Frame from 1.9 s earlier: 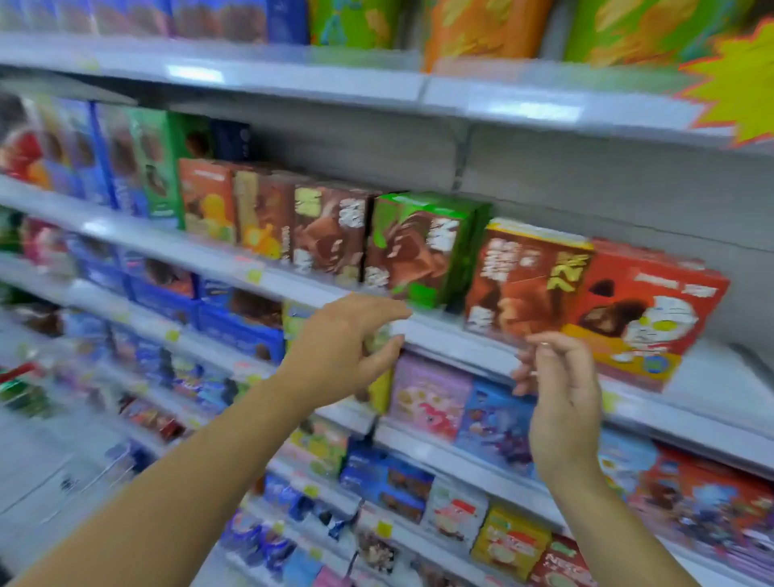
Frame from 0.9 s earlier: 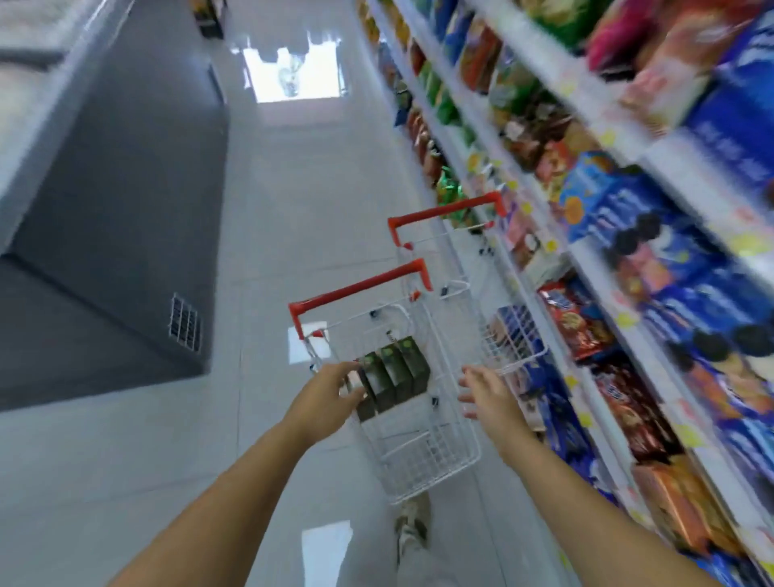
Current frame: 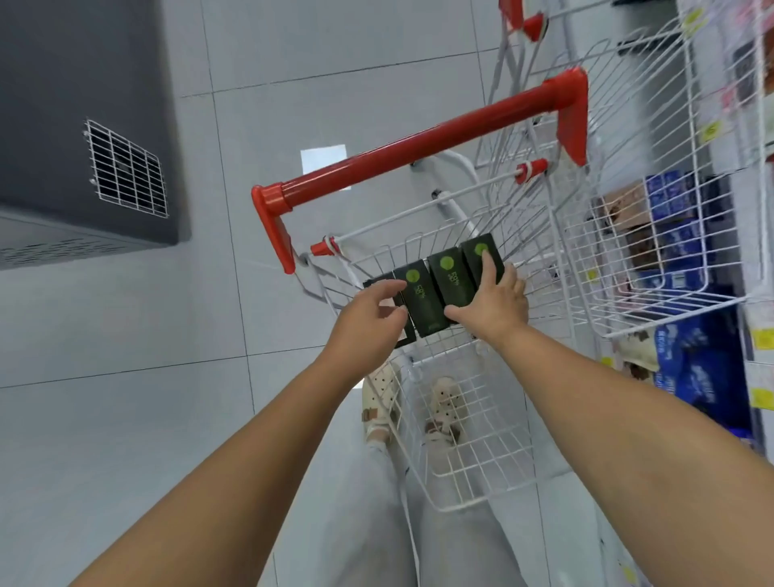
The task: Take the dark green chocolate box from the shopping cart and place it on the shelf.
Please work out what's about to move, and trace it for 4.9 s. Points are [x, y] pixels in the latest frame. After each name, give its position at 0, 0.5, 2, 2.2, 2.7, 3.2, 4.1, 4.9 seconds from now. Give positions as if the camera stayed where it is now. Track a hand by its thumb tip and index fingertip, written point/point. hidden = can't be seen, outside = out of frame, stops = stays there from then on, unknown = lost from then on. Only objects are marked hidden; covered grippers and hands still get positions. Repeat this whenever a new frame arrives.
dark green chocolate box: [452, 280] [478, 299] hidden hidden hidden hidden hidden hidden
dark green chocolate box: [483, 261] [520, 263] hidden hidden hidden hidden hidden hidden
left hand: [403, 303]/[405, 274] [447, 338]/[426, 268] unknown
right hand: [447, 309]/[490, 253] [487, 336]/[527, 249] unknown

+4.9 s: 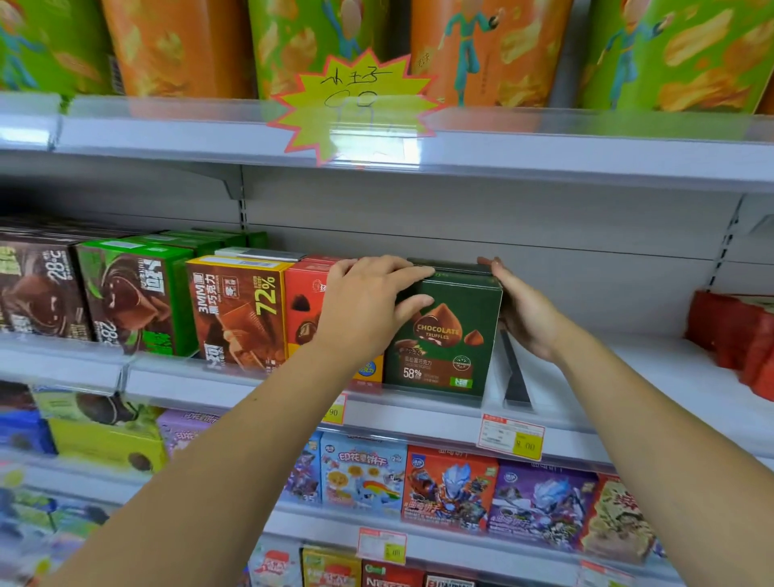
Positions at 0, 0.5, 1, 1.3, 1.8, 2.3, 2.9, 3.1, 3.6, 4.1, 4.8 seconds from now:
left hand: [429, 291]/[428, 263] [394, 289]/[393, 254] [91, 423]/[115, 388] outside outside outside outside outside outside outside outside
right hand: [489, 262]/[469, 268] [523, 246]/[511, 239] [174, 378]/[167, 375] outside outside outside outside outside outside outside outside

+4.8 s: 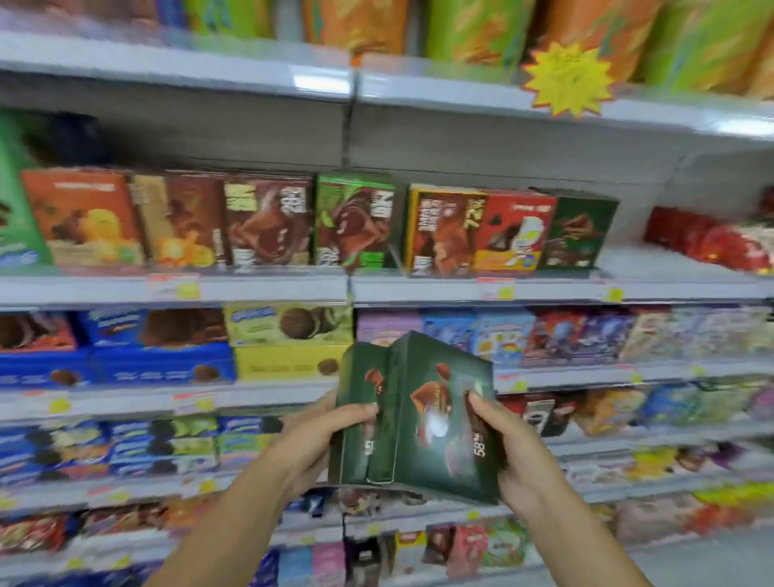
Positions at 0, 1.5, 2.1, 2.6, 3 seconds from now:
dark green chocolate box: [438, 419] [556, 180] [564, 186] stops
dark green chocolate box: [362, 414] [558, 280] [648, 246] [663, 201] [568, 176]
left hand: [385, 413]/[386, 394] [540, 270]/[541, 265] [642, 240]/[621, 233] [663, 196]/[653, 180] [585, 224]/[560, 181]
right hand: [473, 398]/[452, 398] [576, 179]/[544, 187] [654, 171]/[619, 185] [675, 169]/[665, 172] [574, 169]/[574, 157]

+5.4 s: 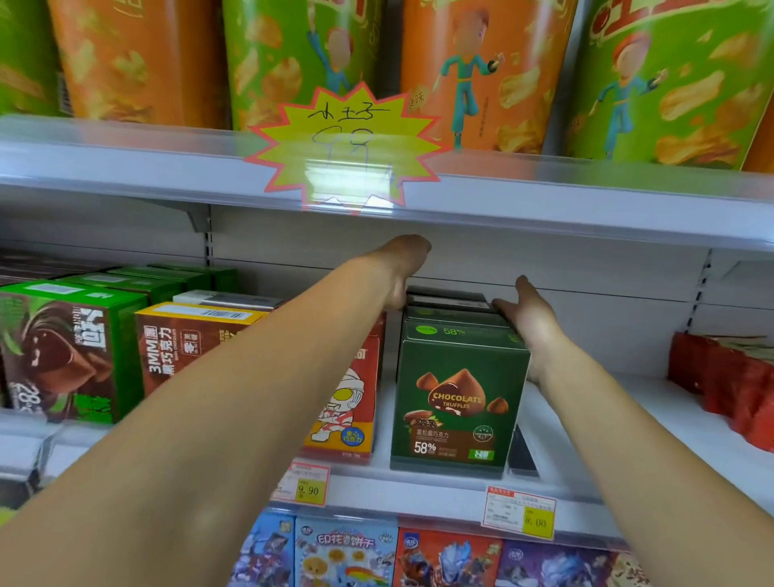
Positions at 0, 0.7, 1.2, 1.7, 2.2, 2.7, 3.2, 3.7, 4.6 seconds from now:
left hand: [431, 251]/[418, 261] [215, 365]/[251, 287] [217, 338]/[245, 282] [121, 280]/[145, 281] [65, 256]/[92, 255] [9, 330]/[57, 263] outside outside outside
right hand: [509, 283]/[503, 289] [290, 369]/[319, 300] [270, 345]/[311, 290] [166, 290]/[204, 289] [79, 291]/[109, 269] [48, 325]/[88, 270] outside/[8, 257] outside outside

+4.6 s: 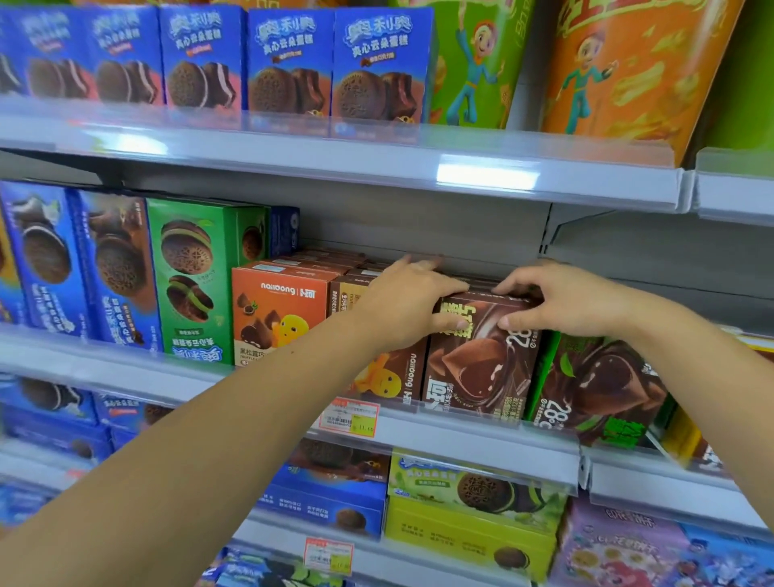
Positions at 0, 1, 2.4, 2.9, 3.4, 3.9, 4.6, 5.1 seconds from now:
left hand: [466, 315]/[467, 273] [303, 300]/[311, 255] [26, 222]/[22, 175] outside outside outside [105, 45]/outside [168, 44]/outside
right hand: [493, 319]/[489, 291] [349, 300]/[362, 259] [82, 249]/[88, 183] outside [39, 17]/outside [47, 16]/[90, 3] [179, 3]/outside [266, 6]/outside

